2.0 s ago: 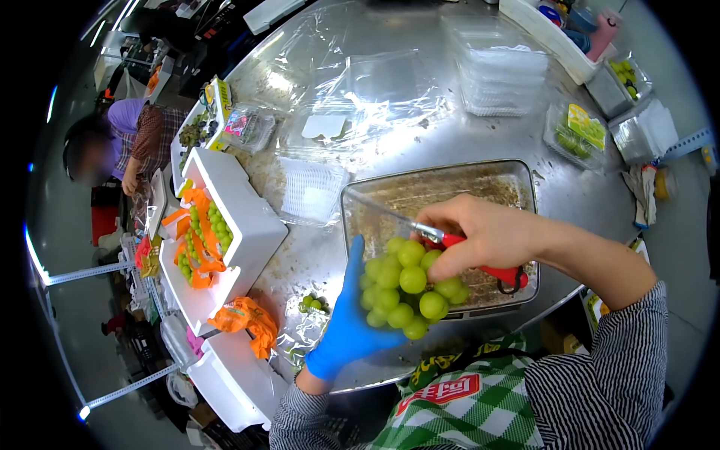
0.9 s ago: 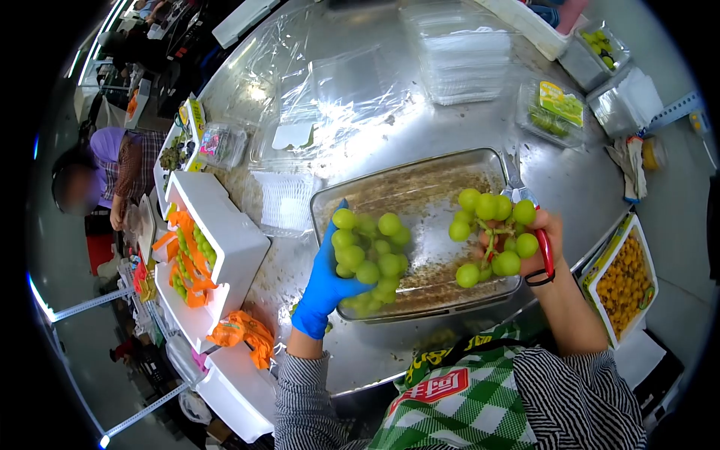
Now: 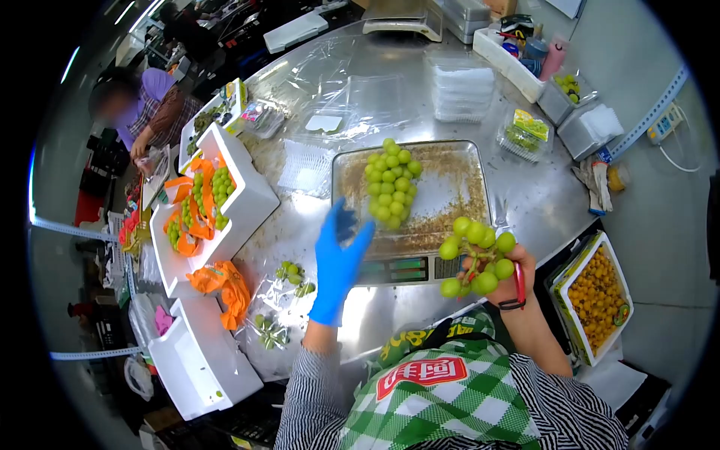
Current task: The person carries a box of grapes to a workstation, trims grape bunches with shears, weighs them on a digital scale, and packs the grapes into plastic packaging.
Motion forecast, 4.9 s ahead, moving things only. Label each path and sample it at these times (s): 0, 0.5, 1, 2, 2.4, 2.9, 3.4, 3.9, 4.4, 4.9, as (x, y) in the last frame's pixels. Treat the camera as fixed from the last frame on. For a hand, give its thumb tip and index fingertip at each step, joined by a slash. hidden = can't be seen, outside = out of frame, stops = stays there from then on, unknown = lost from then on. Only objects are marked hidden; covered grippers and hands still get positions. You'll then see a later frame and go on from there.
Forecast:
medium green grape cluster: (477, 258) (362, 364) (332, 341) (333, 327) stops
red-handled shears: (505, 242) (378, 346) (389, 337) (375, 313) stops
clear plastic bag: (277, 309) (277, 309) (277, 309) (277, 309) (267, 303) (258, 309) (262, 314) stops
two-grape sprig: (305, 289) (305, 289) (305, 289) (305, 289) (303, 290) (315, 294) (376, 243) stops
left hand: (375, 230)/(348, 202) (345, 368)/(363, 359) (321, 346)/(328, 333) (270, 310)/(253, 302) (250, 309)/(242, 309) (269, 316)/(252, 304) (264, 325)/(251, 314) (270, 337)/(260, 328) (303, 333)/(290, 323) (297, 315)/(281, 305)
right hand: (510, 249)/(475, 233) (370, 360)/(353, 360) (371, 355)/(382, 342) (363, 330)/(371, 307) (305, 298)/(308, 289) (310, 297)/(321, 290) (392, 265)/(404, 259) (394, 340)/(405, 312) (378, 338)/(378, 310) (373, 251)/(378, 236)

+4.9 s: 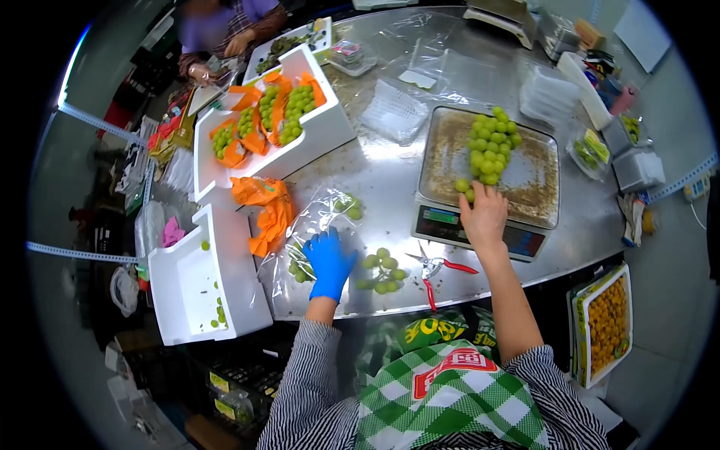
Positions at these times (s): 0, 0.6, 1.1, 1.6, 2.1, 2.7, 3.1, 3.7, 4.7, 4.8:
red-handled shears: (433, 267) (433, 267) (433, 267) (433, 267) (433, 267) (435, 266) (434, 277) (405, 271) (392, 260) (392, 260)
clear plastic bag: (315, 234) (304, 235) (240, 210) (264, 215) stops
two-grape sprig: (466, 189) (377, 223) stops
small green grape sprig: (348, 206) (348, 206) (348, 206) (348, 206) (348, 206) (353, 205) (350, 209) (358, 236) (374, 242) (374, 241)
left hand: (349, 249)/(335, 235) (302, 235)/(294, 230) (216, 210)/(214, 204) (234, 195)/(229, 168) (292, 213)/(295, 186) (344, 210)/(346, 200) (340, 208)/(345, 207) (343, 235)/(353, 232) (356, 243)/(364, 231) (357, 241)/(365, 228)
right hand: (464, 198)/(473, 185) (379, 226)/(379, 216) (374, 219)/(376, 212) (378, 227)/(380, 210) (428, 297)/(438, 269) (434, 296)/(442, 277) (442, 293)/(434, 274) (411, 285)/(400, 281) (396, 275)/(397, 269) (396, 274)/(396, 267)

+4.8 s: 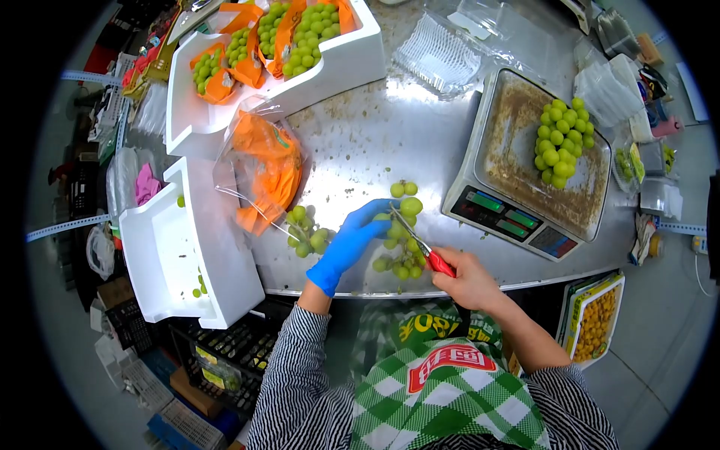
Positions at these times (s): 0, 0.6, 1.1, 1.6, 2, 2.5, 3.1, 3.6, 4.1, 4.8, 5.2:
large green grape bunch: (562, 142) (562, 142) (562, 142) (562, 142) (562, 142) (562, 142) (562, 142) (562, 142) (562, 136) (515, 157) (552, 213)
red-handled shears: (429, 253) (428, 239) (473, 272) (478, 290) (470, 281) (476, 265) stops
small green grape sprig: (401, 218) (398, 211) (371, 194) (498, 150) (521, 178) (521, 178) (519, 175) (528, 181) (584, 224) (619, 199) (612, 196)
left hand: (387, 224)/(396, 205) (389, 196)/(407, 202) (369, 175)/(389, 178) (516, 130)/(513, 135) (476, 129)/(485, 142) (310, 228)/(333, 222) (371, 220)/(391, 214) (564, 147)/(532, 124) (584, 152)/(560, 119) (521, 165)/(517, 145) (572, 220)/(562, 182)
right hand: (435, 276)/(433, 264) (431, 260)/(428, 246) (471, 292)/(469, 263) (482, 310)/(488, 279) (476, 306)/(488, 277) (481, 292)/(493, 265) (533, 197)/(538, 196) (549, 203)/(551, 197) (604, 235)/(606, 229) (644, 211)/(644, 206) (655, 220)/(657, 211)

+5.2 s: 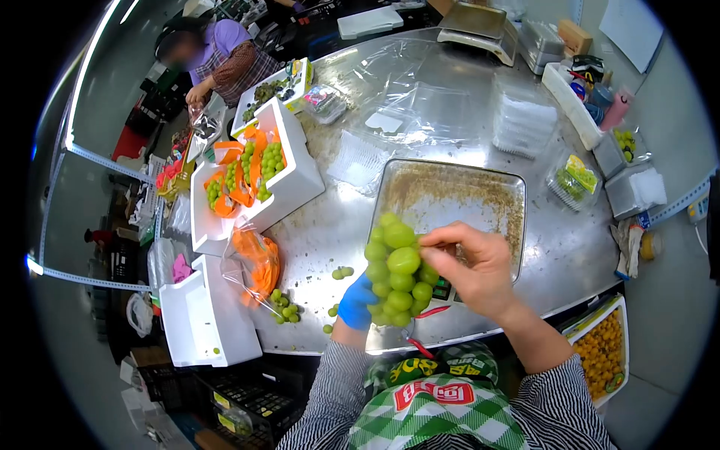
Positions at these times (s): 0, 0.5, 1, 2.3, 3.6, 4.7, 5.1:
large green grape bunch: (397, 272) (371, 291) (393, 277) (496, 279) (491, 246) (355, 348) (309, 367)
clear plastic bag: (251, 263) (251, 263) (251, 263) (251, 263) (251, 263) (247, 268) (165, 278)
left hand: (381, 275)/(404, 245) (355, 316)/(375, 272) (278, 309)/(320, 293) (403, 137)/(398, 127) (344, 174)/(340, 175) (246, 238)/(225, 228) (135, 272)/(139, 251)
right hand: (433, 254)/(428, 244) (364, 326)/(374, 261) (404, 260)/(368, 249) (517, 256)/(488, 240) (495, 227)/(472, 206) (353, 328)/(323, 319) (300, 345)/(275, 339)

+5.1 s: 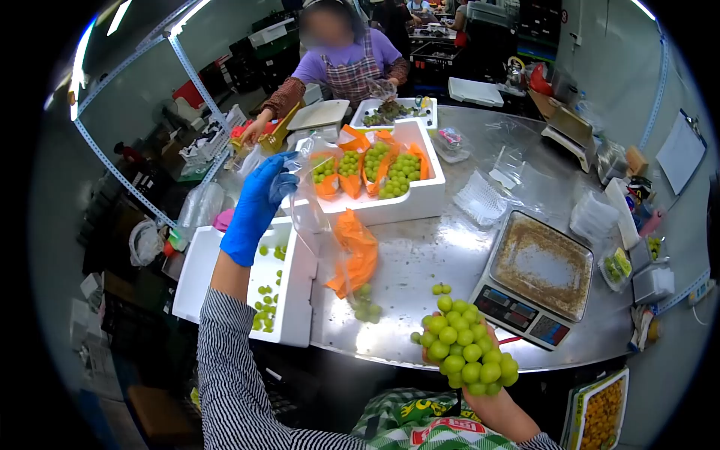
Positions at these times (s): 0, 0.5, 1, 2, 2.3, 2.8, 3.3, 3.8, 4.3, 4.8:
large green grape bunch: (466, 345) (384, 362) (430, 385) (451, 377) (439, 372) (437, 351) (431, 335) (437, 323) (425, 353) (439, 350)
clear plastic bag: (313, 202) (256, 242) (230, 293) (376, 371) (403, 346) (409, 313) (405, 301) (423, 253) (376, 279) (408, 329)
left hand: (283, 171)/(293, 156) (222, 217)/(231, 206) (213, 271)/(210, 244) (385, 343)/(390, 333) (412, 345)/(404, 336) (427, 372)/(442, 346) (450, 372)/(463, 354) (464, 386)/(485, 364) (380, 340)/(397, 317) (427, 392)/(403, 370)
right hand: (480, 317)/(444, 311) (408, 330)/(362, 323) (444, 351)/(395, 357) (464, 343)/(427, 349) (446, 341)/(418, 349) (451, 328)/(429, 324) (443, 319)/(422, 317) (455, 309)/(433, 305) (448, 329)/(411, 324) (461, 321)/(424, 315)

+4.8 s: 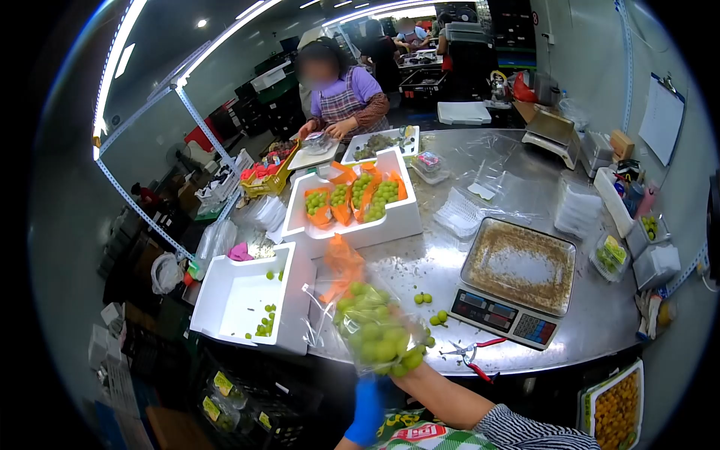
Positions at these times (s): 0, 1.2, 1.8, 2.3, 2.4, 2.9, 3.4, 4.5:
large green grape bunch: (377, 330) (370, 330) (356, 367) (357, 384) (358, 388) (342, 396) (322, 379) (368, 305)
clear plastic bag: (366, 321) (358, 318) (344, 366) (389, 382) (393, 382) (359, 392) (337, 375) (370, 300)
left hand: (387, 379)/(368, 360) (389, 371)/(401, 368) (288, 360)/(306, 352) (329, 371)/(351, 362) (331, 379)/(350, 368) (329, 387)/(339, 374) (307, 372)/(319, 359) (337, 292)/(353, 286)
right hand: (393, 305)/(362, 299) (381, 308)/(360, 311) (353, 340)/(336, 358) (352, 366)/(346, 370) (346, 368)/(343, 373) (319, 379)/(327, 384) (312, 356)/(320, 350) (379, 291)/(374, 286)

